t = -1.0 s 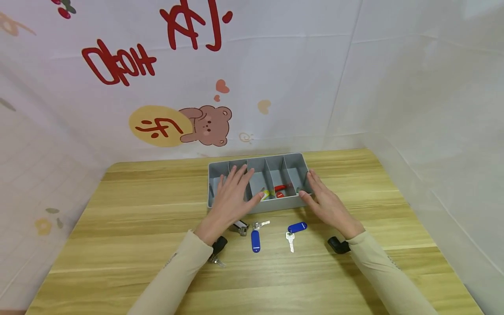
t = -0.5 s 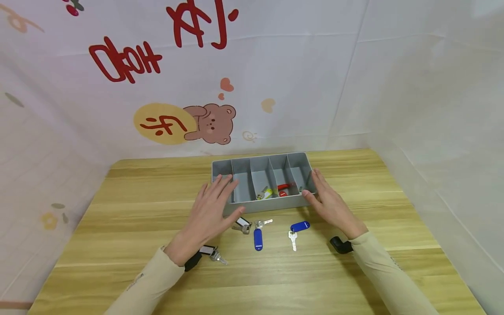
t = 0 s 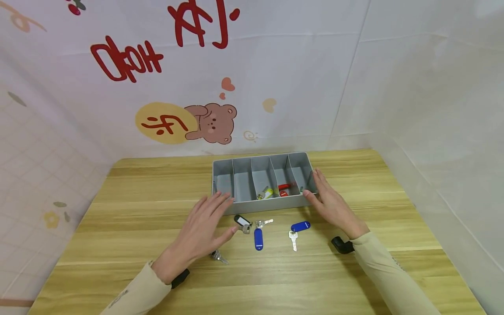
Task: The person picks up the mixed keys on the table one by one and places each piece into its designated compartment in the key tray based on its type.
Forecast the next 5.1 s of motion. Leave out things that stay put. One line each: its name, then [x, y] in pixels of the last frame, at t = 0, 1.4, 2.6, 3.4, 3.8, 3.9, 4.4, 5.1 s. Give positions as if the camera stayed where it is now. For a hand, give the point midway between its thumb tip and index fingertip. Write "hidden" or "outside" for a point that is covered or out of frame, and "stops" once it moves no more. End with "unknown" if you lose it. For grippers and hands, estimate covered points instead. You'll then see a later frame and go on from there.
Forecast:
key with black tag: [216, 255] [216, 255] [215, 253] [214, 252] [215, 253] [215, 253] [212, 250] [227, 231]
left hand: [235, 214] [225, 252] [219, 253] [218, 249] [217, 250] [217, 249] [219, 243] [228, 229]

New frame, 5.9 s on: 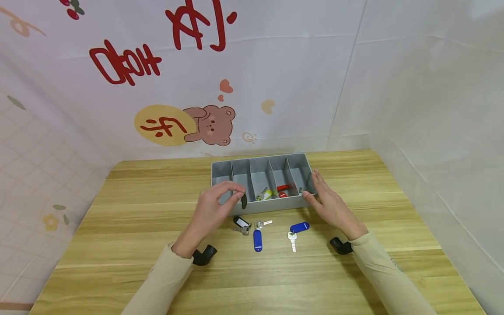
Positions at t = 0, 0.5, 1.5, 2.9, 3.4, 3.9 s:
key with black tag: [243, 200] [246, 188] [244, 189] stops
left hand: [244, 195] [246, 181] [246, 181] [245, 197] [248, 212] [252, 229]

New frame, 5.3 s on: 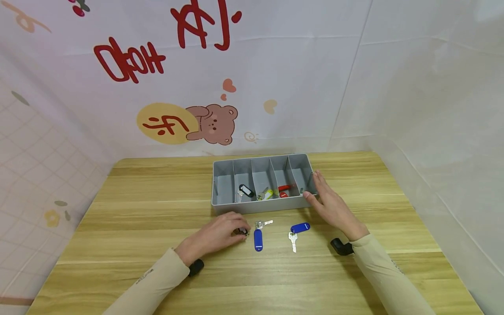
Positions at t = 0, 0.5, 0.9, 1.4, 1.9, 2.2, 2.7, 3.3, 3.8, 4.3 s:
key with black tag: [243, 231] [239, 233] [242, 237] [244, 235] [246, 219] [247, 208] [249, 192] [246, 185] [244, 187] [249, 187]
left hand: [248, 236] [247, 238] [246, 236] [245, 230] [246, 215] [246, 204] [249, 187] [248, 179] stops

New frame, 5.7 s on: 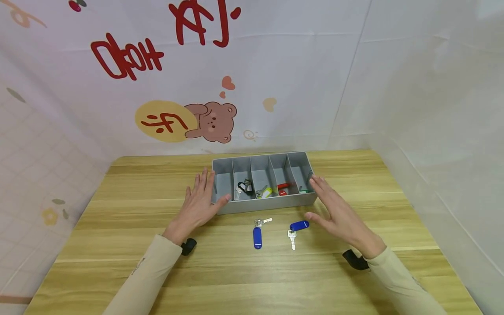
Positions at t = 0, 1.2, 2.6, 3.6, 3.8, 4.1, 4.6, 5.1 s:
key with blue tag: [297, 229] [297, 229] [297, 228] [294, 231] [293, 228] [294, 225] [290, 221] [274, 210]
right hand: [310, 199] [294, 229] [292, 233] [295, 228] [296, 226] [297, 224] [292, 217] [274, 205]

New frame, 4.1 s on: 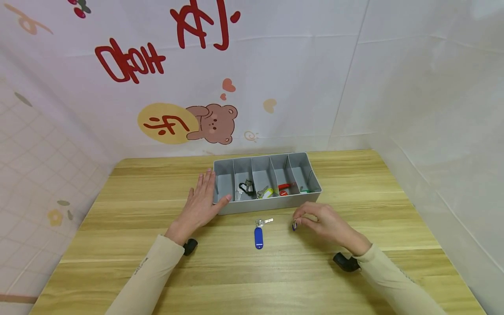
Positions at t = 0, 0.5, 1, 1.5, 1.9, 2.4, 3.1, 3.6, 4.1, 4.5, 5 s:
key with blue tag: [295, 225] [291, 220] [275, 210] [253, 194] [240, 190] [232, 190] stops
right hand: [297, 223] [292, 216] [274, 205] [252, 190] [237, 184] [227, 183] [223, 182] [224, 177] [234, 175] [244, 193] [252, 218]

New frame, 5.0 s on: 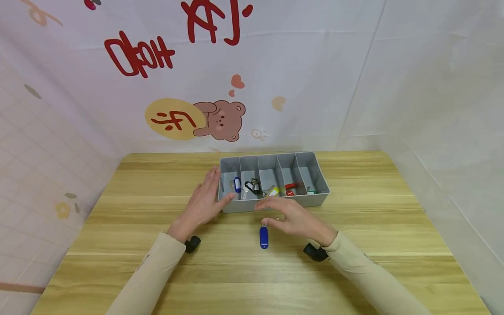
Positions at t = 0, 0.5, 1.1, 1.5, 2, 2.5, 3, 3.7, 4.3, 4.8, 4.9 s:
key with blue tag: [264, 235] [264, 235] [263, 235] [264, 237] [264, 238] [266, 234] [269, 222] [250, 200] [241, 192] [230, 186] [230, 185]
right hand: [259, 218] [258, 225] [260, 226] [262, 231] [264, 231] [267, 228] [271, 220] [254, 197] [244, 187] [233, 179] [232, 179]

